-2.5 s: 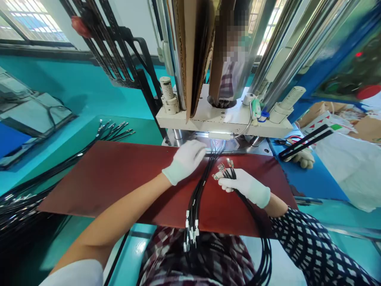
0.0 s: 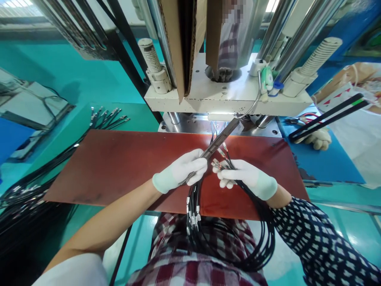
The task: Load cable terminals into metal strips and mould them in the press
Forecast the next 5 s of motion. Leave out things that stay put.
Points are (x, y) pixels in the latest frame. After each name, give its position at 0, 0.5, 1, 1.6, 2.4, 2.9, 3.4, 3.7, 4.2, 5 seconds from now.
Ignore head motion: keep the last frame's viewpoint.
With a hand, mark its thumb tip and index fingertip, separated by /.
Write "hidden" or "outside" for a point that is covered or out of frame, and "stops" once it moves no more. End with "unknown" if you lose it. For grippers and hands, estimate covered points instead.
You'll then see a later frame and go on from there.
black cable bundle with bare metal terminals: (265, 216) (258, 223) (249, 227) (240, 231) (244, 225) (250, 227) (243, 225) (241, 224) (239, 222) (237, 221)
slotted metal strip: (211, 149) (207, 154) (197, 156) stops
left hand: (207, 159)/(203, 167) (206, 156)/(207, 168) (200, 154)/(199, 166) (197, 154)/(196, 165) (199, 156)/(194, 167) (200, 156)/(195, 167) (201, 156)/(198, 167) (200, 156)/(194, 168) (199, 154)/(198, 167) (199, 156)/(198, 168)
right hand: (219, 172)/(218, 177) (208, 174)/(213, 178) (200, 181)/(206, 182) (191, 178)/(198, 188) (203, 181)/(206, 180) (210, 178)/(215, 188) (197, 177)/(200, 180) (197, 175)/(205, 181) (198, 176)/(205, 181) (200, 171)/(201, 171)

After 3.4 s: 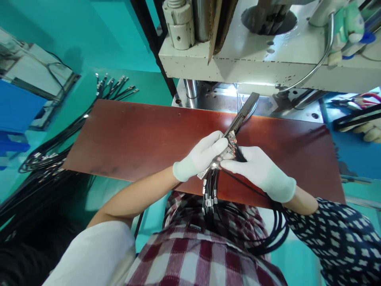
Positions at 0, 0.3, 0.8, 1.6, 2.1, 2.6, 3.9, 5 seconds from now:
right hand: (221, 161)/(223, 165) (221, 160)/(229, 167) (222, 160)/(231, 167) (227, 155)/(226, 156) (242, 159)/(239, 163) (227, 158)/(237, 167) (233, 146)/(234, 145) (229, 148)/(235, 162)

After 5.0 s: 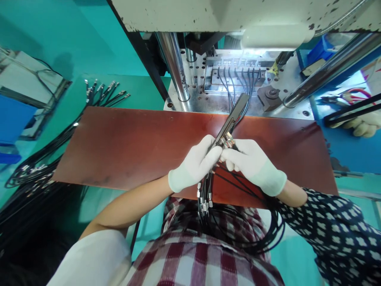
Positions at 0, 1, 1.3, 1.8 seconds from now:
black cable bundle with bare metal terminals: (275, 216) (279, 216) (279, 215) (285, 214)
left hand: (222, 147)/(213, 155) (223, 149)/(215, 156) (224, 148)/(215, 156) (223, 147)/(224, 153)
right hand: (222, 151)/(228, 165) (232, 142)/(236, 153) (239, 136)/(233, 148) (261, 131)/(248, 132)

